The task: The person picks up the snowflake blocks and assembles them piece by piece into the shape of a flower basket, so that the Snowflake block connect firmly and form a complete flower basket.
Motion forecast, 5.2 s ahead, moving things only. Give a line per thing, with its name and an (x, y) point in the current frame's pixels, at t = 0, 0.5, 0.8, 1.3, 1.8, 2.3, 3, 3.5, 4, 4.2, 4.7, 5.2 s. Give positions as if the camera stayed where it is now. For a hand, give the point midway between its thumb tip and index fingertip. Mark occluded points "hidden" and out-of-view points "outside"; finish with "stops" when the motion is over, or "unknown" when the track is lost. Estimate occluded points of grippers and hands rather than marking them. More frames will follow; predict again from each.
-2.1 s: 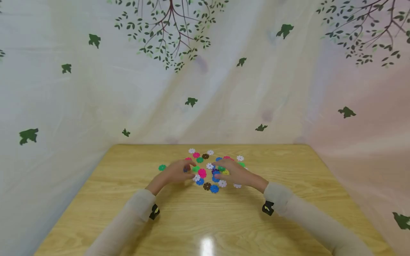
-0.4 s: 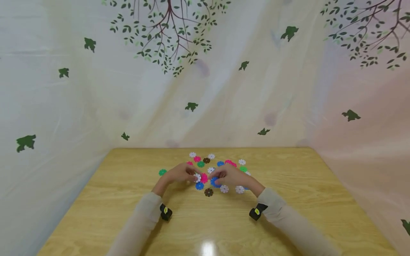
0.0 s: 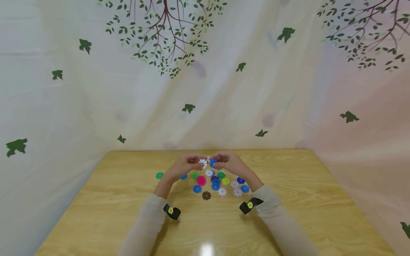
white snowflake block: (203, 163) (208, 157) (208, 157) (208, 159) (208, 161) (205, 155) (199, 153) (200, 155) (201, 157) stops
blue snowflake block: (213, 163) (215, 153) (215, 154) (214, 156) (212, 158) (210, 154) (201, 156) (201, 159) (202, 163) (202, 164) (205, 163) (206, 163)
blue snowflake block: (216, 182) (216, 182) (216, 182) (216, 182) (216, 182) (216, 182) (214, 182) (216, 182) (210, 159) (209, 158) stops
left hand: (207, 162) (210, 155) (210, 155) (211, 156) (210, 157) (205, 151) (201, 151) (202, 153) (203, 155) stops
right hand: (212, 162) (214, 153) (214, 153) (215, 154) (213, 156) (212, 153) (215, 181) (216, 181) (211, 159) stops

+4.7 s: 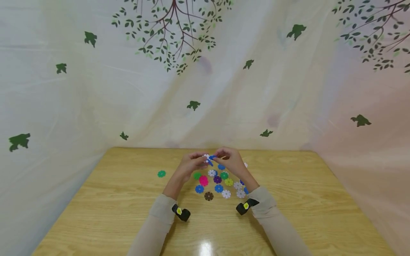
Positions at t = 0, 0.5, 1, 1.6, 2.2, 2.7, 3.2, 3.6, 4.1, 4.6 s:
blue snowflake block: (209, 163) (210, 162) (209, 162) (209, 164) (204, 162) (201, 162) (199, 164) (200, 164) (203, 165) (205, 165)
blue snowflake block: (212, 158) (212, 158) (211, 157) (210, 159) (207, 159) (204, 161) (202, 162) (202, 162) (206, 162) (208, 163)
white snowflake block: (226, 193) (226, 193) (226, 193) (226, 193) (226, 193) (226, 193) (226, 193) (225, 186) (218, 164) (215, 156)
right hand: (215, 157) (214, 157) (214, 158) (213, 159) (212, 163) (225, 189) (227, 194) (225, 185) (218, 163) (216, 154)

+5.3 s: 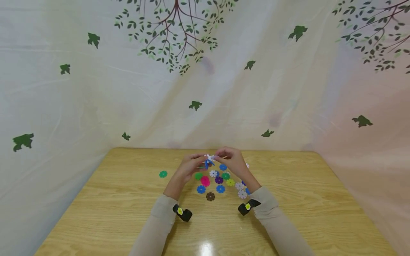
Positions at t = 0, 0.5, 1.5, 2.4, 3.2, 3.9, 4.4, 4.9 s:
blue snowflake block: (207, 165) (209, 164) (207, 160) (199, 159) hidden hidden hidden hidden
white snowflake block: (213, 158) (213, 158) (212, 158) (204, 160) (204, 161) (205, 161) stops
blue snowflake block: (220, 189) (220, 189) (220, 189) (220, 189) (224, 188) (216, 162) (212, 157) (212, 157)
right hand: (215, 156) (215, 156) (213, 155) (220, 187) (225, 186) (216, 162) (214, 156) (214, 157)

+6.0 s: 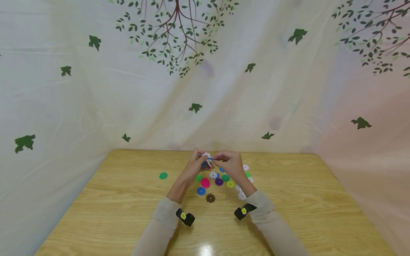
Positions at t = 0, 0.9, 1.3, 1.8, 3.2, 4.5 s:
brown snowflake block: (210, 198) (210, 198) (210, 198) (210, 197) (214, 164) (213, 159)
right hand: (213, 159) (210, 160) (210, 180) (210, 197) (216, 163) (213, 158)

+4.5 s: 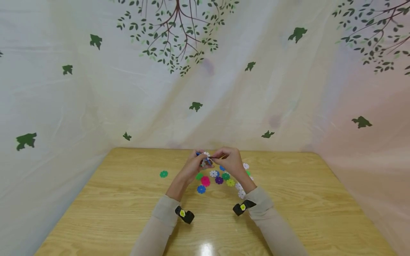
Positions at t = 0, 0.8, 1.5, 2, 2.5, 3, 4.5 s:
white snowflake block: (242, 194) (242, 194) (242, 194) (242, 194) (242, 194) (242, 194) (212, 157)
right hand: (214, 157) (213, 159) (212, 160) (211, 160) (230, 179) (242, 194) (214, 156)

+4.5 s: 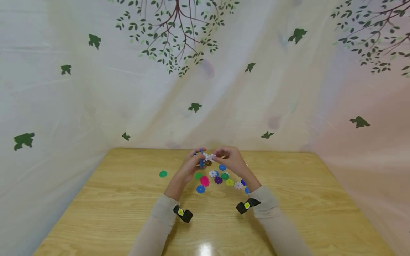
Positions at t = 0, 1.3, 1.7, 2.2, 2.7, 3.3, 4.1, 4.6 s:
blue snowflake block: (247, 191) (247, 191) (247, 191) (247, 191) (247, 191) (247, 191) (248, 190) (236, 180)
right hand: (213, 156) (214, 159) (215, 160) (211, 160) (218, 168) (248, 187) (249, 191) (235, 179)

